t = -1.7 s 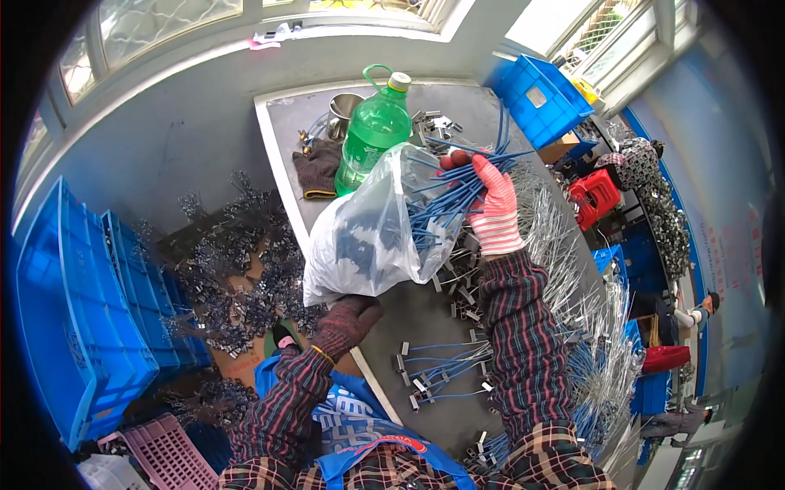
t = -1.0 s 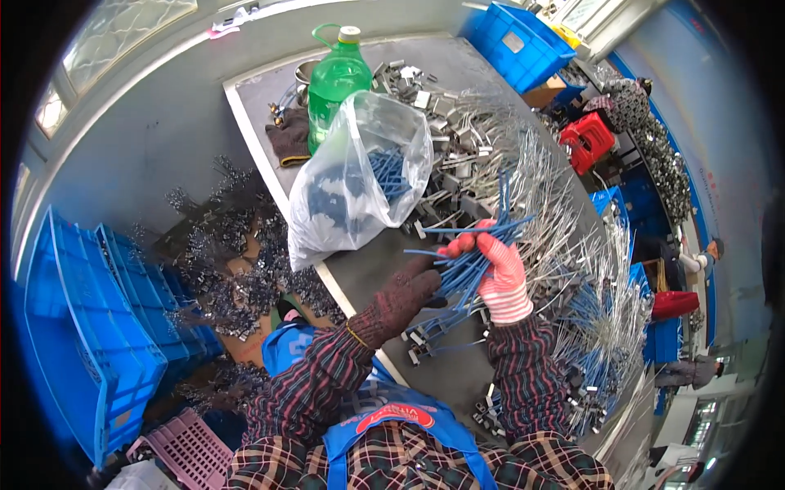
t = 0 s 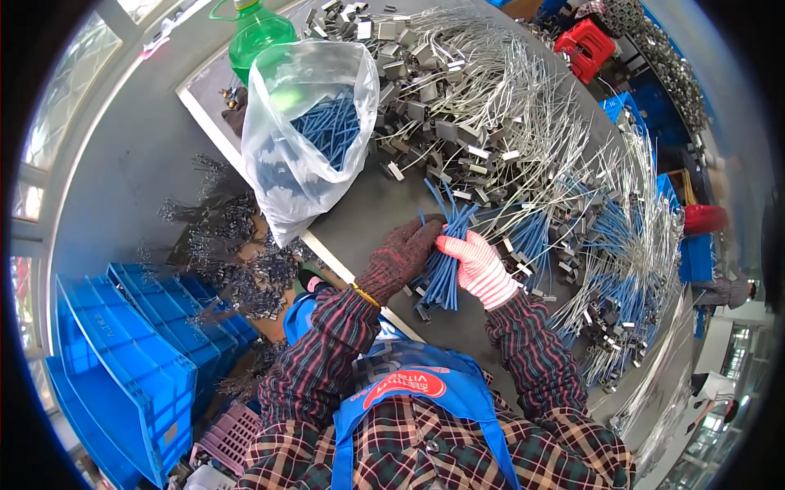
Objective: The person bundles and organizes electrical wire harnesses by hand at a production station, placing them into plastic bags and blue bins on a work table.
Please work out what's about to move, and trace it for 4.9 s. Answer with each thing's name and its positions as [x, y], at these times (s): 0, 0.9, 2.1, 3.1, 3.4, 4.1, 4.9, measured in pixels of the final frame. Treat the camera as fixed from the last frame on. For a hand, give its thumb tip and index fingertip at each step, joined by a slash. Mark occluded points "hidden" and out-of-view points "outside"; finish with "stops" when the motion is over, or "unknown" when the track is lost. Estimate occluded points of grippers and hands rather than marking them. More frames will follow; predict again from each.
bundle of blue sleeves: [449, 247] [454, 285] [443, 317] [431, 357] [428, 352] [483, 256] [488, 262]
silver wire with metal connector: [415, 159] [415, 159] [415, 159] [415, 159] [415, 159] [415, 159] [415, 179]
left hand: [432, 244]/[441, 223] [455, 249]/[459, 223] [439, 274]/[448, 263] [456, 329]/[468, 320] [456, 315]/[466, 299] [427, 237]/[435, 232] [402, 220]/[398, 217]
right hand: [443, 241]/[437, 232] [447, 283]/[436, 278] [432, 316]/[422, 312] [424, 350]/[413, 355] [423, 344]/[413, 346] [462, 264]/[457, 256] [457, 276]/[451, 275]

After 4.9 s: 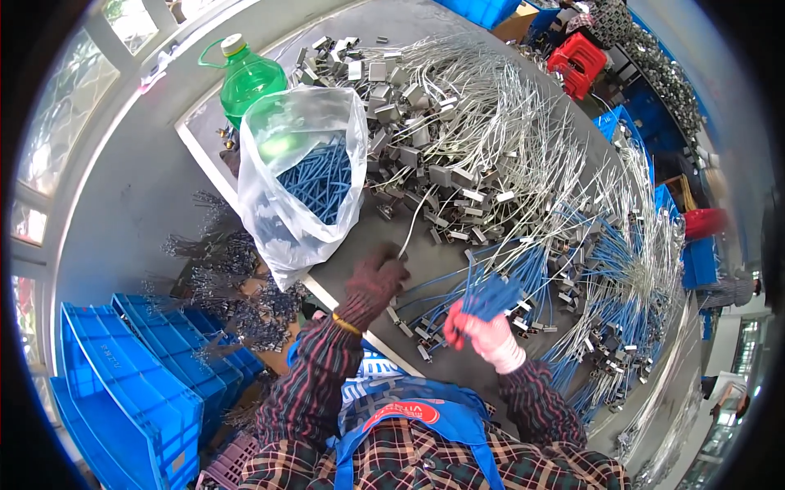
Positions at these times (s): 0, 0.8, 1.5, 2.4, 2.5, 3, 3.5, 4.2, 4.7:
bundle of blue sleeves: [487, 303] [493, 248] [525, 243] [537, 270] [532, 271] [507, 286] [542, 278] [526, 273] [503, 286]
silver wire with metal connector: [413, 223] [396, 315] [415, 316] [439, 342] [450, 340] [462, 313] [469, 315] [467, 296] hidden
left hand: [401, 265]/[398, 260] [310, 399]/[305, 406] [306, 409]/[301, 413] [359, 368]/[359, 363] [375, 371]/[374, 360] [418, 361]/[426, 352] [383, 364]/[380, 359] [392, 359]/[393, 355] [443, 296]/[429, 273]
right hand: [457, 318]/[451, 317] [466, 246]/[461, 240] [507, 240]/[499, 236] [515, 270]/[508, 269] [508, 269]/[502, 269] [477, 294]/[471, 295] [514, 278]/[511, 277] [502, 280]/[499, 277] [477, 303]/[475, 309]

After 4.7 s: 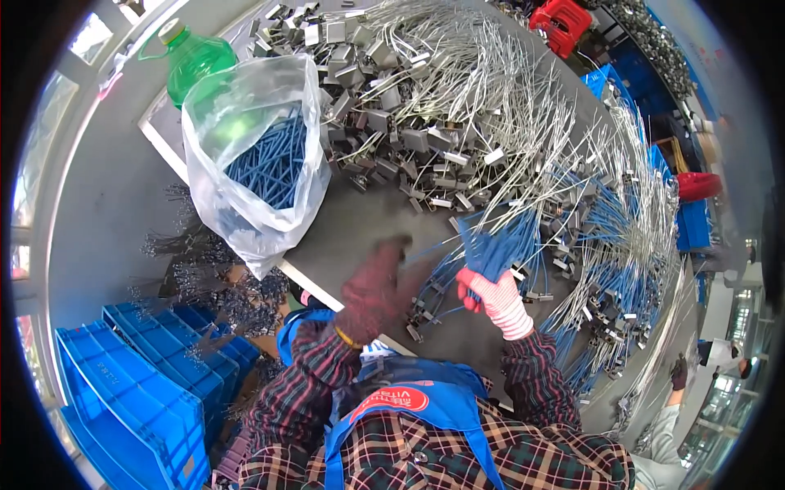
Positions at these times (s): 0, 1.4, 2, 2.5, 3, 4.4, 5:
bundle of blue sleeves: [491, 255] [480, 208] [518, 202] [448, 271] [455, 278] [470, 227] [471, 191]
silver wire with metal connector: hidden [377, 290] [399, 284] [384, 313] [418, 295] hidden hidden
silver wire with metal connector: hidden hidden hidden hidden hidden [430, 179] [451, 136]
left hand: [425, 272]/[408, 247] [297, 401]/[302, 405] [285, 382]/[293, 390] [312, 379]/[313, 387] [377, 325]/[375, 316] [391, 237]/[388, 226] [428, 168]/[414, 150]
right hand: [463, 275]/[462, 281] [451, 208]/[445, 202] [499, 197]/[489, 192] [439, 266]/[427, 265] [429, 284]/[423, 284] [436, 237]/[433, 232] [435, 202]/[436, 194]

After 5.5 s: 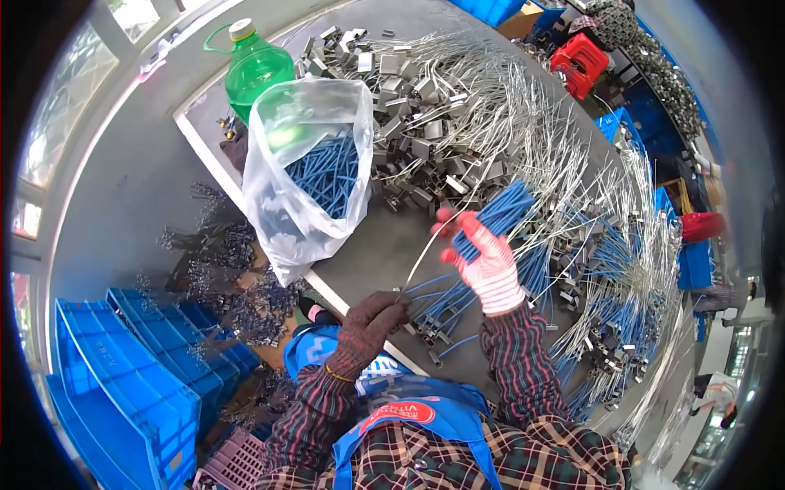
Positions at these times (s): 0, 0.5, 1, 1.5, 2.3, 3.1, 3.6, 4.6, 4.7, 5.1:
bundle of blue sleeves: [493, 220] [479, 232] [513, 218] [522, 220] [483, 290] [523, 279] [474, 294] [517, 254] [503, 250] [456, 265]
silver wire with metal connector: [432, 241] [420, 273] [413, 284] [417, 290] [424, 317] [456, 314] [459, 284] hidden hidden hidden
silver wire with metal connector: hidden hidden hidden hidden hidden hidden hidden [464, 198] [452, 213] [436, 259]
left hand: [398, 309]/[405, 307] [371, 354]/[371, 355] [302, 403]/[304, 410] [296, 395]/[298, 400] [371, 375]/[370, 378] [382, 363]/[382, 365] [403, 320]/[412, 305] [437, 258]/[438, 257] [427, 279]/[429, 276] [369, 342]/[362, 350]
right hand: [472, 224]/[459, 218] [462, 227]/[449, 227] [494, 209]/[488, 203] [506, 211]/[498, 207] [459, 298]/[451, 296] [500, 281]/[492, 278] [452, 305]/[446, 307] [496, 257]/[486, 253] [484, 256]/[476, 250] [439, 269]/[428, 267]

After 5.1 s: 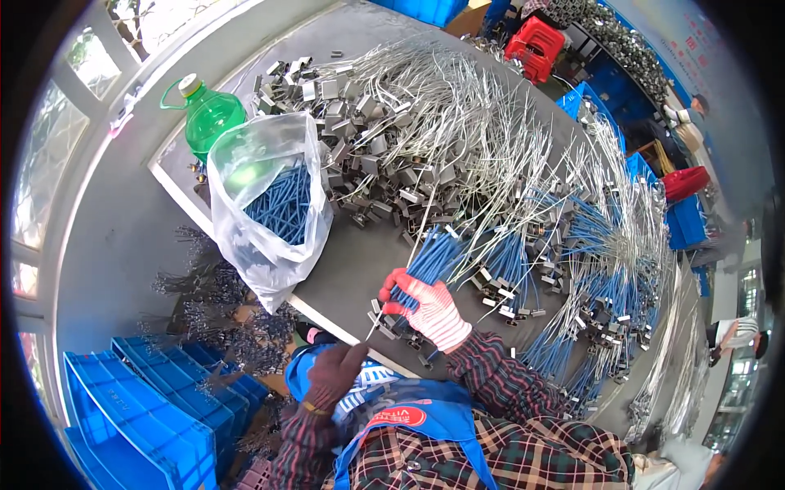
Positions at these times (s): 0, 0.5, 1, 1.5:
bundle of blue sleeves: [426, 267] [498, 211] [504, 213] [465, 267]
silver wire with metal connector: [407, 265] [405, 288] [409, 291] [402, 329]
left hand: [357, 354]/[353, 362] [310, 408]/[311, 417] [313, 402]/[313, 411] [325, 392]/[327, 402]
right hand: [409, 273]/[399, 273] [475, 208]/[468, 202] [486, 207]/[479, 204] [446, 274]/[437, 275]

